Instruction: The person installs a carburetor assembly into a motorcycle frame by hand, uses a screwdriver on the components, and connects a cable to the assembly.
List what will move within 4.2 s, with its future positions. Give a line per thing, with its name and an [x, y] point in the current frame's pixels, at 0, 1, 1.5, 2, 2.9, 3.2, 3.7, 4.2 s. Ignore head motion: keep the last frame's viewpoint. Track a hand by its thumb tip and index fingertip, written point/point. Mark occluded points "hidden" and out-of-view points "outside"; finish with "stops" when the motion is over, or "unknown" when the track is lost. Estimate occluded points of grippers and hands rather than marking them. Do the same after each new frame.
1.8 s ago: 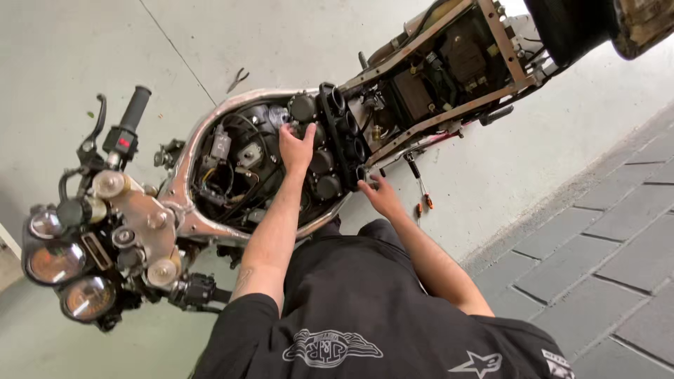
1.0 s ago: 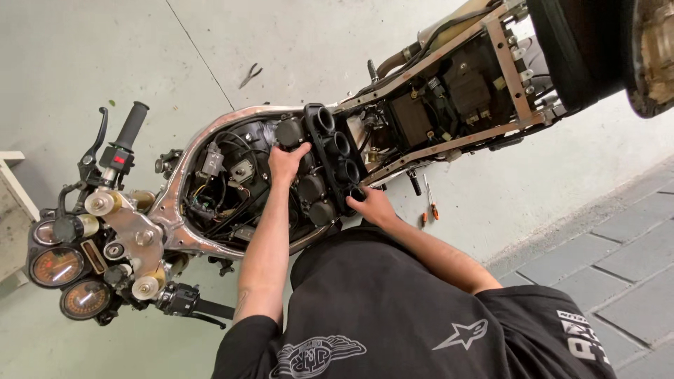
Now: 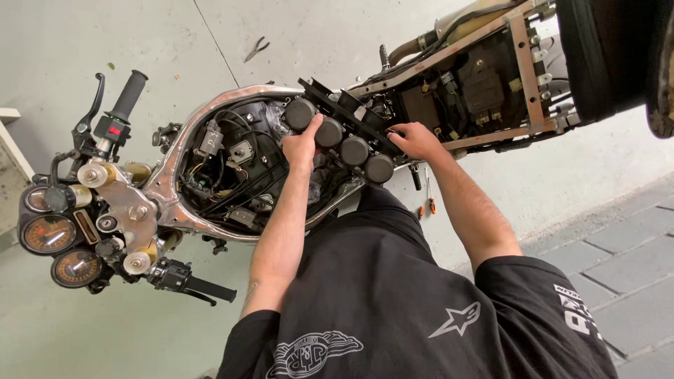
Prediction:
four-barrel carburetor assembly: [343, 135] [346, 124] [344, 126] [341, 124] [341, 120] [341, 117] [338, 121] [335, 130]
black throttle cable: [255, 181] [255, 181] [255, 181] [255, 181] hidden hidden [281, 144] [282, 145]
left hand: [324, 114]/[305, 134] [332, 100]/[306, 125] [332, 101]/[311, 121] [330, 100]/[315, 116] [286, 109]/[291, 100] [291, 105]/[292, 96] [293, 103]/[293, 101] [293, 105]/[287, 106]
right hand: [387, 135]/[387, 130] [396, 117]/[399, 107] [353, 153]/[366, 118] [353, 153]/[365, 123] [358, 150]/[366, 114] [356, 146]/[368, 106] [337, 167]/[337, 154] [305, 140]/[306, 135]

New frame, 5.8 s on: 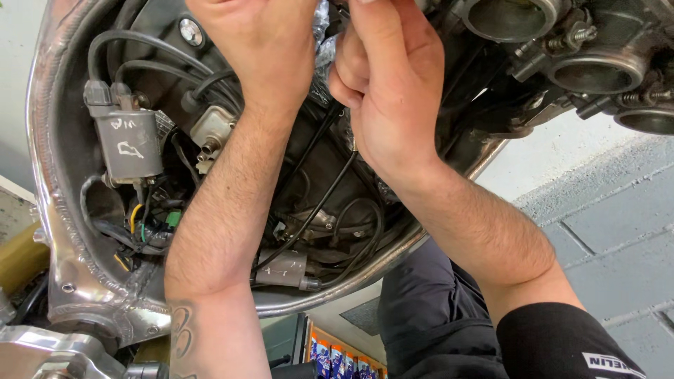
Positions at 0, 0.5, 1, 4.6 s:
right hand: outside/[371, 41] outside/[351, 33] outside/[329, 13] outside/[373, 46]

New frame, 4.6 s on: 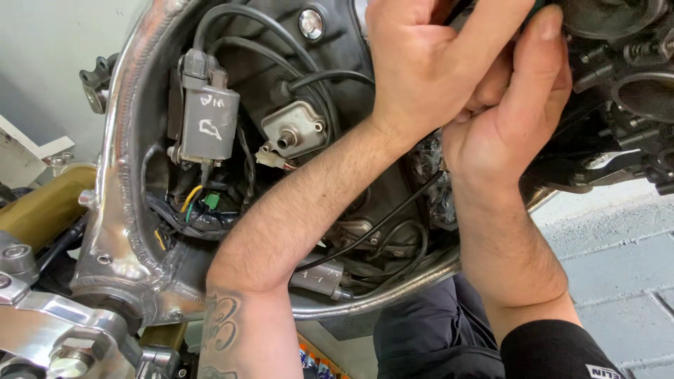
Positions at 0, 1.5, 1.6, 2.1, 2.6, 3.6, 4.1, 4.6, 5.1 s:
small green screwdriver: [537, 8] hidden [517, 66] [521, 56] [525, 52] [537, 34] [537, 46] [531, 38] [527, 45]
black throttle cable: hidden hidden hidden [422, 142] [418, 147] [425, 147] [404, 121] [397, 99] outside
right hand: [551, 26]/[514, 82] [548, 13]/[522, 77] [544, 19]/[522, 75] [546, 27]/[535, 100] [552, 17]/[534, 87] [577, 37]/[520, 107] [574, 10]/[512, 75] [550, 31]/[509, 92] [547, 36]/[512, 103]

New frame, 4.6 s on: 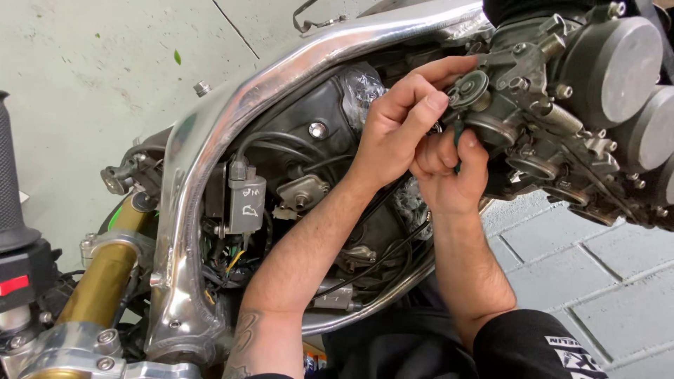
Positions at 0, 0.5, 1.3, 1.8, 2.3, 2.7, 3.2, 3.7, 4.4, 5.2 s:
small green screwdriver: [459, 135] [457, 137] [457, 134] [456, 132] [451, 140] [451, 130] [450, 129] [446, 133] [448, 130] [461, 133]
black throttle cable: [388, 193] [447, 103] [437, 107] [453, 103] [426, 164] [423, 175] [417, 174] [445, 105] [444, 104] [464, 107]
left hand: [441, 99]/[441, 120] [453, 111]/[466, 74] [461, 117]/[461, 74] [446, 107]/[445, 102] [445, 108]/[438, 105] [443, 106]/[436, 97] [441, 104]/[427, 113] [439, 108]/[422, 135] [439, 108]/[417, 137] [452, 103]/[466, 93]
right hand: [469, 137]/[451, 163] [468, 139]/[454, 168] [468, 136]/[457, 167] [468, 143]/[448, 171] [455, 154]/[432, 160] [465, 144]/[427, 166] [466, 136]/[445, 171] [458, 140]/[440, 171] [464, 135]/[445, 173] [473, 143]/[452, 171]

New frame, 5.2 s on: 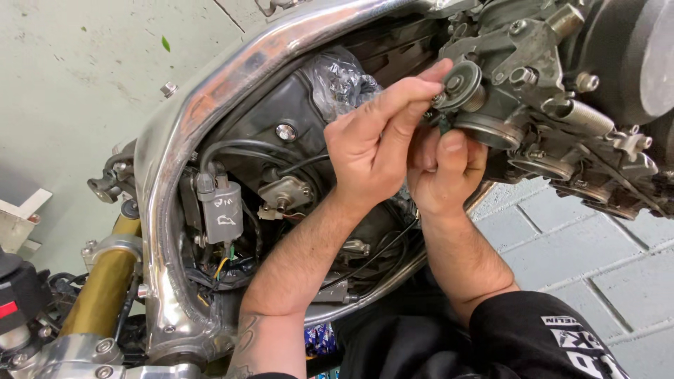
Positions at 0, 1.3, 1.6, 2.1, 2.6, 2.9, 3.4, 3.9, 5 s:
four-barrel carburetor assembly: [569, 105] [508, 50] [501, 36] [521, 31] [523, 33] [502, 35] [498, 60] [498, 85] [517, 170]
small green screwdriver: [444, 124] [557, 18] [533, 32] [534, 34] [526, 28] [506, 40] [507, 14] [504, 9] hidden
black throttle cable: [434, 105] [434, 90] [428, 92] [433, 113] [436, 129] [413, 107] [408, 85] [422, 127] [448, 81]
left hand: [421, 101]/[436, 89] [423, 94]/[423, 90] [416, 93]/[412, 125] [425, 81]/[384, 128] [416, 100]/[390, 146] [401, 71]/[367, 115] [422, 108]/[430, 61] [408, 94]/[414, 79] [439, 96]/[438, 75]
right hand: [455, 137]/[437, 165] [542, 50]/[533, 51] [530, 49]/[525, 59] [538, 46]/[532, 54] [519, 36]/[518, 47] [498, 51]/[505, 50] [507, 26]/[498, 37] [502, 24]/[504, 37] [541, 129]/[513, 110]

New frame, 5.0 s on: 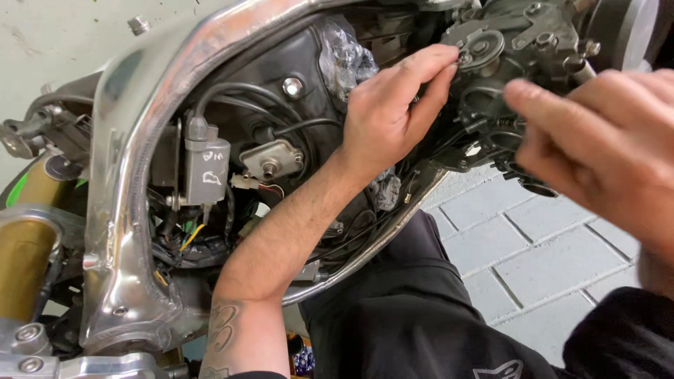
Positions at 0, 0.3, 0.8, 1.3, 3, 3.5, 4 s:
left hand: [448, 74]/[453, 54] [443, 73]/[447, 54] [447, 69]/[449, 50] [449, 68]/[452, 49] [454, 69]/[452, 73] [449, 75]/[443, 85] [461, 71]/[456, 70]
right hand: [524, 109]/[508, 91] [493, 83]/[509, 60] [487, 65]/[527, 77] [491, 54]/[544, 75] [496, 58]/[527, 74] [492, 67]/[509, 69] [492, 148]/[534, 133]

